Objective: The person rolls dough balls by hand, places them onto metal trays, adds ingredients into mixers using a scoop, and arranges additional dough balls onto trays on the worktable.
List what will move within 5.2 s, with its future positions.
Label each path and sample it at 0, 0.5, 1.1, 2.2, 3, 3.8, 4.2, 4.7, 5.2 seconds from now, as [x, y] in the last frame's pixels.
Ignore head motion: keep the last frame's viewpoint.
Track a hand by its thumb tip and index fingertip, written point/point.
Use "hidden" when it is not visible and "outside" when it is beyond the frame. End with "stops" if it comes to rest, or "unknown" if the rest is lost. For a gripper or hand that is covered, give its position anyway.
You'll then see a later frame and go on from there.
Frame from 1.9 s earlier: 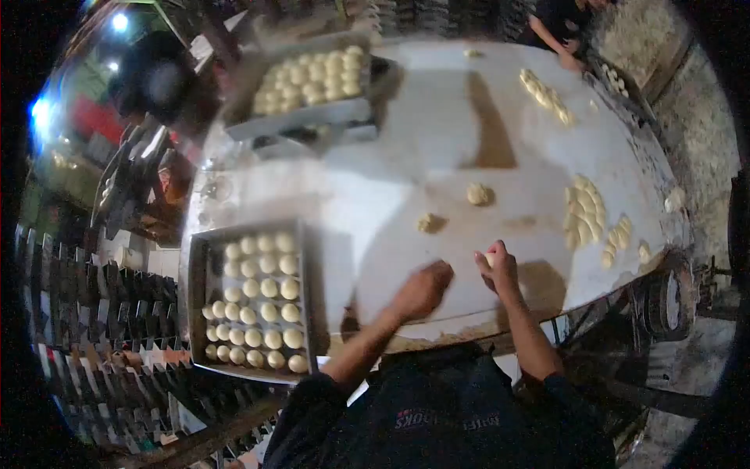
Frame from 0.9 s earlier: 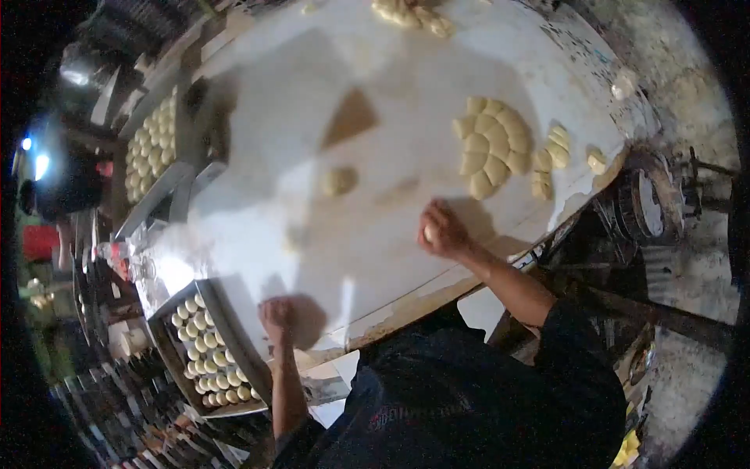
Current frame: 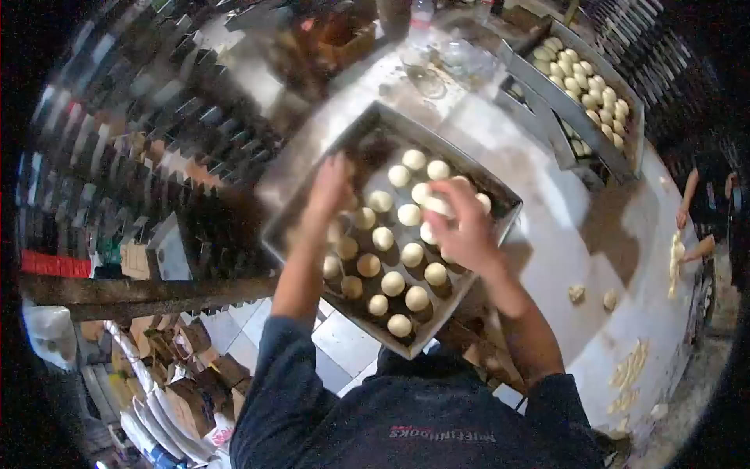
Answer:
dough ball: hidden hidden [619, 350] [572, 353] [522, 347] [551, 296] [485, 261] [343, 150] hidden
dough ball: hidden hidden hidden [580, 371] [569, 382] [603, 342] [590, 361] [384, 157] hidden
left hand: [343, 180]/[339, 156] [537, 276]/[560, 242] [624, 354]/[621, 346] [574, 362]/[582, 340] [526, 344]/[533, 335] [554, 300]/[558, 296] [492, 271]/[500, 254] [362, 145]/[350, 119] [605, 368]/[616, 355]
right hand: [432, 213]/[437, 190] [558, 308]/[562, 307] [599, 386]/[597, 380] [578, 373]/[578, 374] [566, 379]/[573, 373] [600, 338]/[602, 338] [597, 346]/[590, 351] [389, 172]/[390, 158] [600, 390]/[602, 391]

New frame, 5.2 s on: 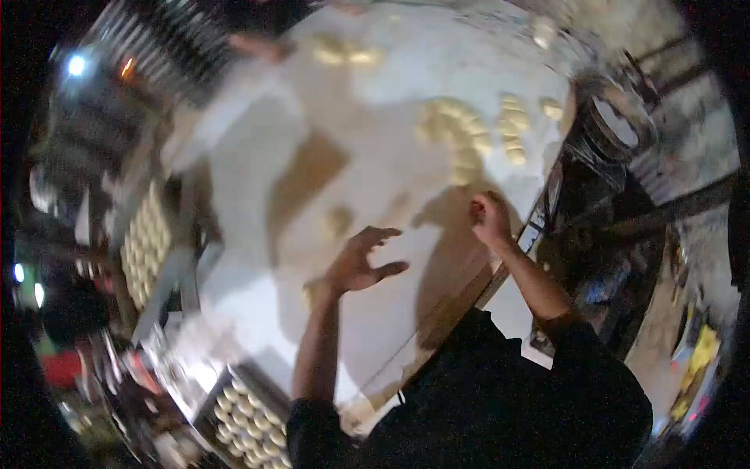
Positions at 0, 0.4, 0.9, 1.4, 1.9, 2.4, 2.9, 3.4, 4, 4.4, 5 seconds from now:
dough ball: hidden [462, 172] [426, 234] [321, 412] [281, 365] [309, 326] [312, 324] [302, 326] [279, 414] [307, 411] [298, 342]
dough ball: hidden [468, 187] [433, 225] [349, 389] [404, 290] [418, 234] [396, 235] [386, 227] [298, 403] [297, 304] [387, 252]
left hand: [398, 268]/[389, 234] [466, 155]/[456, 156] [439, 231]/[426, 238] [335, 410]/[304, 406] [278, 372]/[271, 373] [329, 314]/[311, 314] [322, 316]/[317, 316] [309, 318]/[300, 313] [287, 411]/[264, 400] [313, 407]/[310, 401] [310, 329]/[299, 330]
right hand: [466, 218]/[468, 213] [500, 196]/[504, 192] [498, 189]/[503, 188] [351, 394]/[337, 371] [393, 289]/[406, 268] [407, 252]/[410, 236] [389, 239]/[389, 233] [376, 226]/[377, 223] [283, 403]/[292, 404] [289, 314]/[291, 306] [380, 256]/[379, 251]

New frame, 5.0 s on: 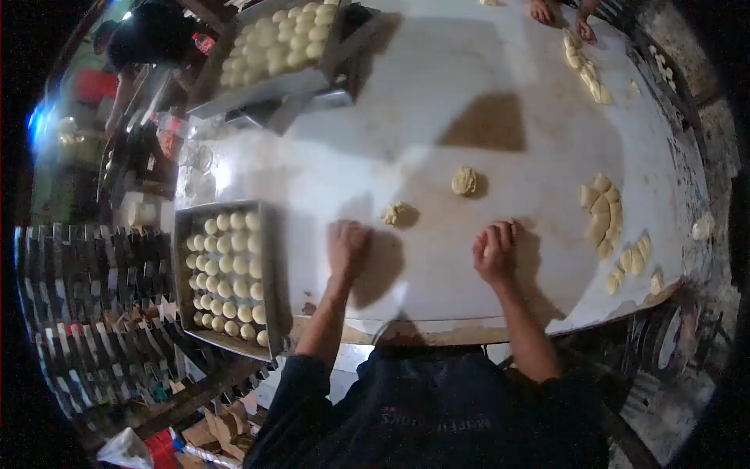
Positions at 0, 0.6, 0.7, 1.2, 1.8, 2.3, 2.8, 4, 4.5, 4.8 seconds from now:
empty square metal tray: hidden [195, 372] [195, 372] [195, 372] [195, 372] [195, 372] [195, 372] outside outside [220, 442]
dough ball: [349, 240] [363, 252] [352, 293] [199, 238] hidden hidden hidden hidden hidden hidden
dough ball: [489, 249] [476, 233] [479, 256] [192, 242] hidden hidden hidden hidden hidden hidden
left hand: [370, 240]/[361, 233] [370, 257]/[370, 245] [358, 295]/[363, 275] [192, 227]/[185, 214] [265, 392]/[257, 393] [297, 416]/[301, 416] [236, 382]/[242, 378] outside outside outside
right hand: [480, 246]/[484, 242] [468, 227]/[472, 225] [470, 251]/[474, 247] [194, 245]/[188, 231] [209, 285]/[205, 281] [209, 399]/[208, 397] [298, 328]/[306, 326] [281, 394]/[284, 394] [255, 441]/[258, 447] [229, 417]/[219, 407]

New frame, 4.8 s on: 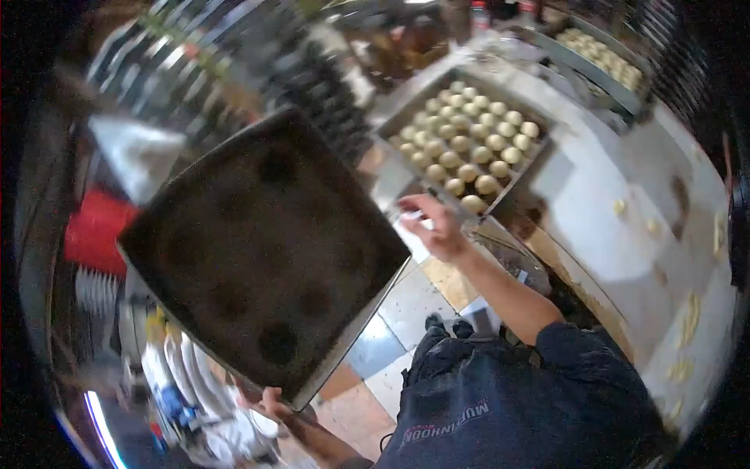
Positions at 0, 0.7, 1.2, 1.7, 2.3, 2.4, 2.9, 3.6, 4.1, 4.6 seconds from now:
empty square metal tray: [265, 256] [465, 145] [499, 129] stops
dough ball: hidden hidden hidden [690, 306] [697, 317] [691, 308] [641, 275] [636, 250] [635, 250] [649, 225]
dough ball: hidden hidden hidden [663, 319] [672, 323] [670, 320] [623, 281] [647, 341] [647, 331] [662, 304]
left hand: [266, 386]/[245, 371] [392, 172]/[395, 172] [529, 140]/[521, 110] [683, 297]/[684, 286] [695, 312]/[690, 312] [687, 302]/[681, 301] [632, 276]/[632, 271] [608, 256]/[612, 251] [604, 262]/[609, 258] [621, 238]/[624, 232]
right hand: [405, 221]/[399, 203] [545, 175]/[550, 175] [637, 290]/[638, 289] [663, 352]/[668, 351] [666, 350]/[670, 350] [665, 350]/[670, 349] [636, 301]/[626, 297] [661, 329]/[662, 331] [654, 321]/[657, 316] [668, 296]/[670, 294]

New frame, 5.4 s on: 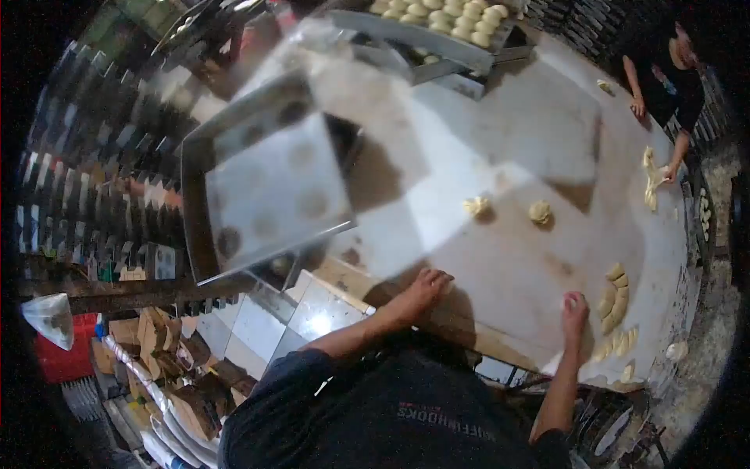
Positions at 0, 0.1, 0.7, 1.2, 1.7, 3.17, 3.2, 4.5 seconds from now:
dough ball: [431, 285] [402, 276] [301, 218] hidden hidden [300, 221] stops
dough ball: [572, 305] [565, 306] [326, 213] stops
dough ball: hidden hidden hidden [607, 295] [610, 300] [524, 279] [520, 294] [388, 281]
dough ball: hidden hidden hidden [604, 309] [599, 307] [551, 306] [543, 313] [541, 304]
left hand: [441, 295]/[453, 276] [411, 287]/[418, 261] [315, 228]/[304, 184] [597, 303]/[601, 288] [614, 299]/[608, 296] [528, 289]/[529, 272] [522, 297]/[525, 281] [384, 293]/[392, 264]
right hand: [564, 296]/[563, 297] [562, 290]/[556, 295] [386, 236]/[391, 226] [590, 342]/[587, 337] [605, 320]/[599, 300] [548, 303]/[556, 297] [545, 312]/[552, 306] [535, 297]/[532, 298]

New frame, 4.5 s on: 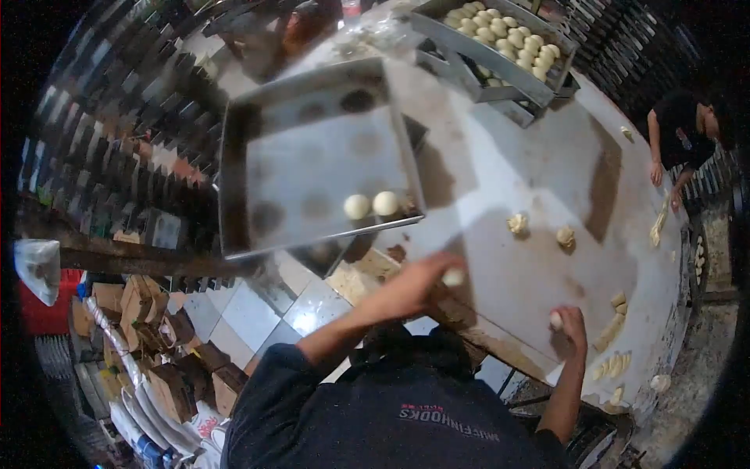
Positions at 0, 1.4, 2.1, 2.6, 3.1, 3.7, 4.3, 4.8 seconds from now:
small ragged yellow lump: [517, 223] [517, 223] [517, 223] [517, 223] [517, 223] [517, 223] [517, 223] [525, 252]
dough ball: [452, 277] hidden [300, 223] stops
dough ball: [558, 319] hidden [327, 218] stops
dough ball: hidden [616, 311] [527, 305] [487, 291] [520, 273] [483, 275] [483, 268] [508, 250]
dough ball: hidden [616, 322] [514, 318] [567, 337] [565, 324] [579, 336] [546, 272] [541, 278]
left hand: [443, 289]/[455, 262] [612, 321]/[620, 311] [533, 312]/[532, 292] [490, 282]/[487, 273] [526, 280]/[527, 267] [491, 273]/[497, 268] [488, 270]/[500, 265] [529, 250]/[528, 246]
right hand: [555, 311]/[551, 312] [583, 347]/[588, 349] [518, 326]/[513, 314] [573, 341]/[575, 337] [561, 323]/[567, 320] [574, 329]/[577, 327] [541, 254]/[546, 252] [538, 250]/[531, 252]

